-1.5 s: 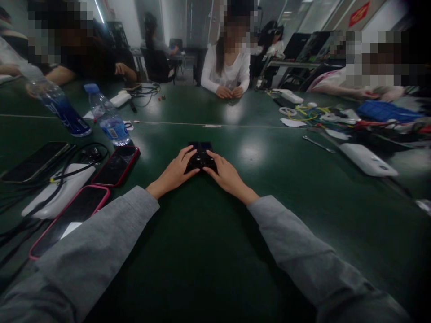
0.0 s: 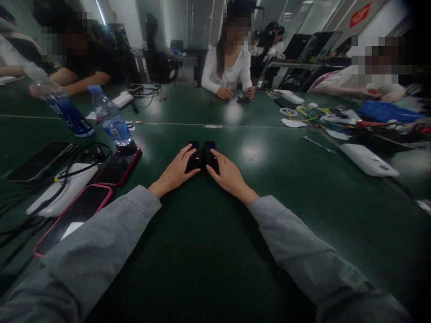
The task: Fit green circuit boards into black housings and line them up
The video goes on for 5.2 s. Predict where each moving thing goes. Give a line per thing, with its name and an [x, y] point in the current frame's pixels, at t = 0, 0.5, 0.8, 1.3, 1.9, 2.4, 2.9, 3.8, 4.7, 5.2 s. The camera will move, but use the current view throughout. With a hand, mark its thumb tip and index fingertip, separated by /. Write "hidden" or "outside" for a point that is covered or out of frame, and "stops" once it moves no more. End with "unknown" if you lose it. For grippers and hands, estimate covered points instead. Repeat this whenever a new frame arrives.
black plastic housing: [211, 156] [211, 155] [211, 155] [210, 155] [212, 156] [220, 152] [230, 154] [247, 152] stops
black plastic housing: [194, 156] [193, 155] [193, 155] [193, 155] [193, 155] [193, 155] [193, 155] [193, 155] [198, 142] [211, 153]
left hand: [199, 171]/[197, 149] [183, 156]/[182, 142] [179, 159]/[178, 150] stops
right hand: [208, 166]/[211, 150] [208, 166]/[211, 149] [206, 168]/[212, 146] [207, 168]/[210, 150] [209, 167]/[213, 150] [219, 162]/[226, 146] [226, 163]/[234, 148] [252, 154]/[257, 144] [196, 154]/[200, 131] [208, 163]/[210, 148]

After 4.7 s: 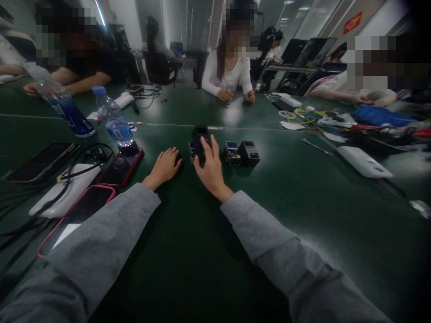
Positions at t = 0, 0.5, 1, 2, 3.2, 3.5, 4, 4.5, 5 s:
black plastic housing: [201, 144] [213, 154] [214, 150] [210, 153] stops
right hand: [200, 155]/[203, 132] [210, 164]/[213, 149] [200, 166]/[193, 155] [207, 161]/[207, 151] [247, 159]/[254, 154] [249, 159]/[254, 154] [249, 158]/[257, 154] [250, 160]/[257, 159] [249, 161]/[258, 160]

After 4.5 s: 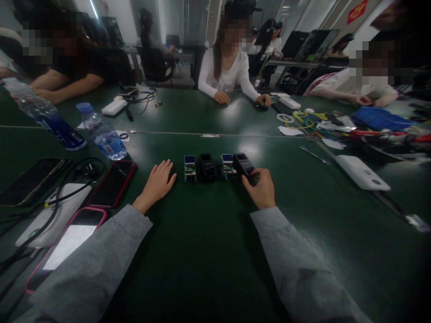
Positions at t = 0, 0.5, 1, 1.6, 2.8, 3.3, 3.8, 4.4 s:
black plastic housing: [245, 168] [245, 168] [245, 168] [247, 168] [254, 170] [304, 203] [406, 271] [406, 271]
right hand: [244, 176]/[252, 174] [244, 176]/[252, 175] [244, 176]/[252, 175] [249, 174]/[255, 166] [256, 175]/[265, 167] unknown

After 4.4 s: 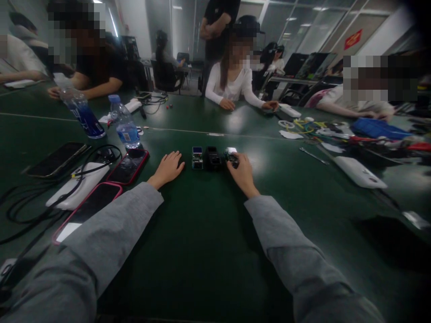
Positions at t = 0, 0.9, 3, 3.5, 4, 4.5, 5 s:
black plastic housing: [393, 240] [393, 240] [393, 240] [362, 225] [342, 215] [176, 190] [179, 189]
green circuit board with small screen: [232, 157] [233, 159] hidden hidden [348, 210] [173, 187] [178, 188]
right hand: [230, 162]/[232, 153] [241, 155]/[240, 154] unknown

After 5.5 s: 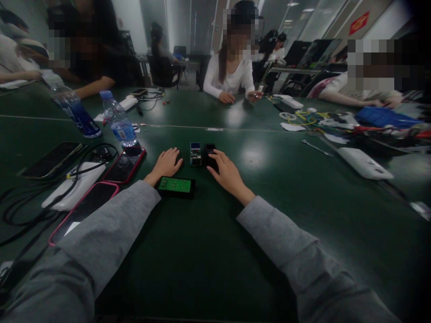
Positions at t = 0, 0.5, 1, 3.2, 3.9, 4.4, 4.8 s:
black plastic housing: [210, 155] [211, 156] [219, 153] [405, 235] stops
green circuit board with small screen: [195, 153] [195, 153] [195, 153] [195, 153] [207, 155] stops
right hand: [210, 167]/[208, 155] [211, 167]/[209, 155] [223, 157]/[221, 147] unknown

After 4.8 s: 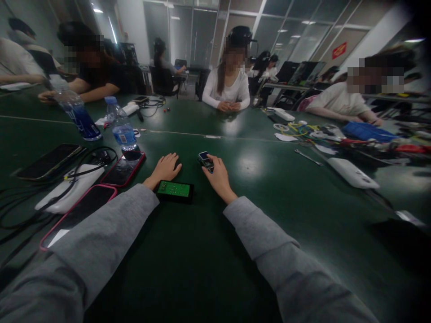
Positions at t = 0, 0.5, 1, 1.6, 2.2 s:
right hand: [205, 168]/[206, 156] [205, 165]/[208, 155] [209, 161]/[211, 158] [211, 160]/[211, 157] [211, 163]/[216, 154]

